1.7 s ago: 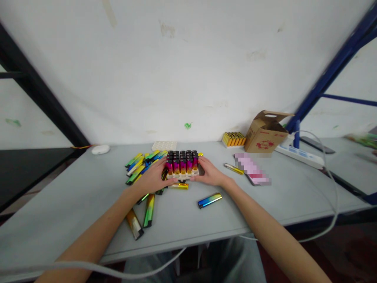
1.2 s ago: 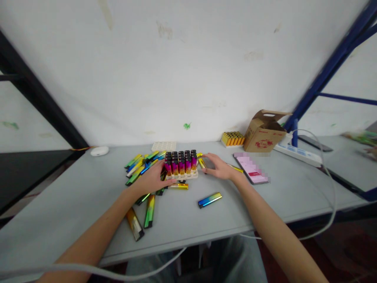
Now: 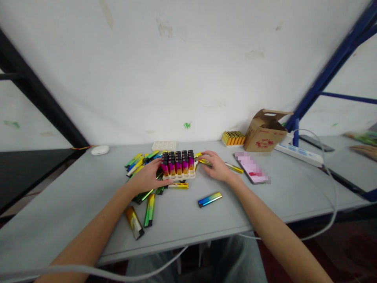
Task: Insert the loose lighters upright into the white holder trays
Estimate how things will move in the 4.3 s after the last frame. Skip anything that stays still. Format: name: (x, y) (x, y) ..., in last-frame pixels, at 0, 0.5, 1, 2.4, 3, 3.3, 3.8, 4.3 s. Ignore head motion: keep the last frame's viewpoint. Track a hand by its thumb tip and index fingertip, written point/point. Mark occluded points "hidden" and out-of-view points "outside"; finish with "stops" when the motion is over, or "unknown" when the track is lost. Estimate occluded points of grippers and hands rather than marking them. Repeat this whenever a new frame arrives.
white tray of purple lighters: (178, 165) (179, 165) (180, 165) (212, 174) (207, 171) stops
left hand: (173, 181)/(170, 162) (174, 181)/(172, 163) (174, 180)/(174, 163) (192, 184)/(190, 164) (182, 181)/(180, 169) (188, 191)/(187, 173) (186, 189)/(186, 173) (181, 183)/(182, 169)
right hand: (204, 167)/(197, 161) (199, 181)/(192, 157) (184, 183)/(187, 158) (217, 190)/(217, 167) (211, 186)/(212, 163) (209, 185)/(210, 163) (213, 186)/(213, 164) (220, 172)/(216, 164)

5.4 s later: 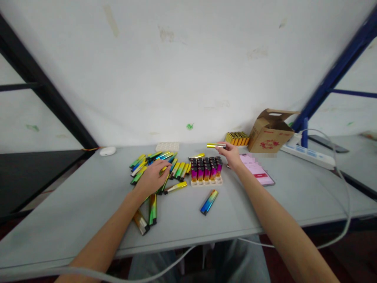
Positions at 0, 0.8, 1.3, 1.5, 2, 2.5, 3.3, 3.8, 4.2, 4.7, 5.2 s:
white tray of purple lighters: (206, 171) (206, 171) (206, 166) (204, 165) (205, 165) (203, 162) stops
gold and silver lighter: (216, 145) (222, 149) (224, 151) (226, 152) (223, 155) (223, 155) (225, 155) (222, 156) (224, 155) (222, 155) (227, 154)
left hand: (171, 167)/(173, 168) (196, 188)/(194, 159) (197, 181)/(197, 163) (196, 178)/(197, 161) (195, 178)/(197, 163) (194, 175)/(194, 160) (193, 174)/(193, 158) stops
right hand: (215, 147)/(216, 145) (226, 139)/(217, 145) (226, 142)/(219, 146) (229, 141)/(223, 148) (226, 140)/(220, 153) (228, 140)/(222, 153) (225, 145)/(225, 156) (220, 148)/(221, 156) (223, 145)/(222, 156) (220, 146)/(220, 156) (227, 144)/(228, 157)

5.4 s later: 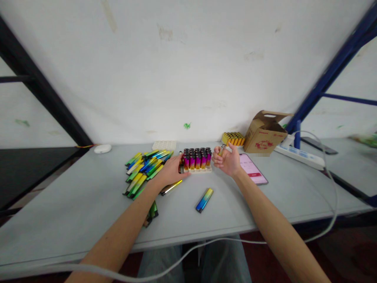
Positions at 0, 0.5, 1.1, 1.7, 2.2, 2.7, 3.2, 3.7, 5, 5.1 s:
gold and silver lighter: (222, 153) (211, 157) (210, 161) stops
gold and silver lighter: (172, 187) (172, 187) (172, 187) (172, 187) (172, 187) (188, 184) (207, 164) (217, 154) (222, 157) (222, 156)
left hand: (189, 174)/(188, 156) (189, 173)/(189, 156) (187, 171)/(187, 155) (169, 157)/(176, 155) (169, 159)/(177, 157) (171, 159)/(177, 157) (171, 159)/(177, 158) (173, 159)/(178, 159) (186, 168)/(180, 157) (185, 167)/(181, 157)
right hand: (226, 143)/(220, 153) (213, 154)/(212, 154) (209, 162)/(210, 158) (214, 156)/(214, 155) (183, 192)/(174, 183) (187, 186)/(187, 184) (206, 157)/(202, 160) (216, 149)/(215, 148) (222, 147)/(223, 159) (221, 147)/(223, 159)

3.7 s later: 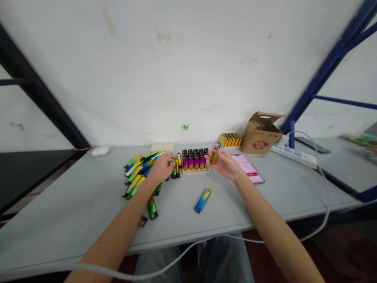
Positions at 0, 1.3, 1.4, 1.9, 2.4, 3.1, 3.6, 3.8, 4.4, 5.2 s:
gold and silver lighter: (215, 154) (220, 157) (220, 157) (218, 158) (224, 152) (211, 160) (209, 164) stops
left hand: (172, 161)/(177, 160) (184, 169)/(179, 158) stops
right hand: (214, 150)/(213, 149) (219, 148)/(221, 159) (219, 148)/(221, 159) (217, 149)/(218, 159) (227, 142)/(221, 149) (213, 153)/(212, 153) (211, 164)/(210, 161) (213, 163)/(211, 160) (219, 158)/(215, 154) (214, 165)/(215, 163)

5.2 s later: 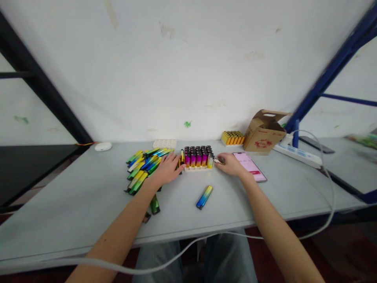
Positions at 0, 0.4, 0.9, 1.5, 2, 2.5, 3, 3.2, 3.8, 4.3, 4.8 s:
gold and silver lighter: (219, 161) (222, 154) (227, 155) (226, 156) (223, 156) (224, 156) (222, 155) (222, 154) (224, 148) (206, 157) (206, 161)
right hand: (216, 163)/(216, 161) (216, 155)/(220, 153) (228, 140)/(223, 154) (226, 143)/(227, 158) (221, 147)/(224, 158) (222, 148)/(224, 158) (222, 145)/(221, 157) (224, 146)/(218, 153) (224, 143)/(221, 144) (210, 155)/(211, 151) (207, 161)/(206, 157)

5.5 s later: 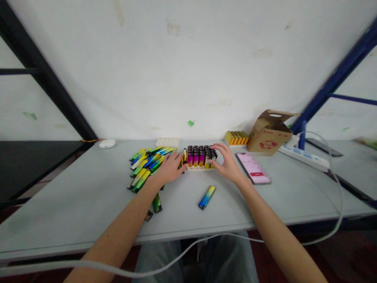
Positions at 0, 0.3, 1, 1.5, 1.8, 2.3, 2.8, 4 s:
gold and silver lighter: (185, 155) (185, 155) (184, 153) (179, 154) (179, 148) (206, 154) (222, 152) (224, 157)
left hand: (186, 164)/(185, 155) (184, 162)/(187, 156) (184, 160)/(188, 159) (182, 156)/(184, 154) (181, 151)/(176, 145) (205, 162)/(198, 145) (184, 149)/(182, 141) (186, 156)/(188, 150)
right hand: (210, 160)/(210, 149) (216, 153)/(215, 146) (206, 161)/(206, 149) (204, 168)/(204, 152) (205, 166)/(207, 149) (208, 158)/(207, 156) (221, 147)/(223, 151) (219, 151)/(216, 142)

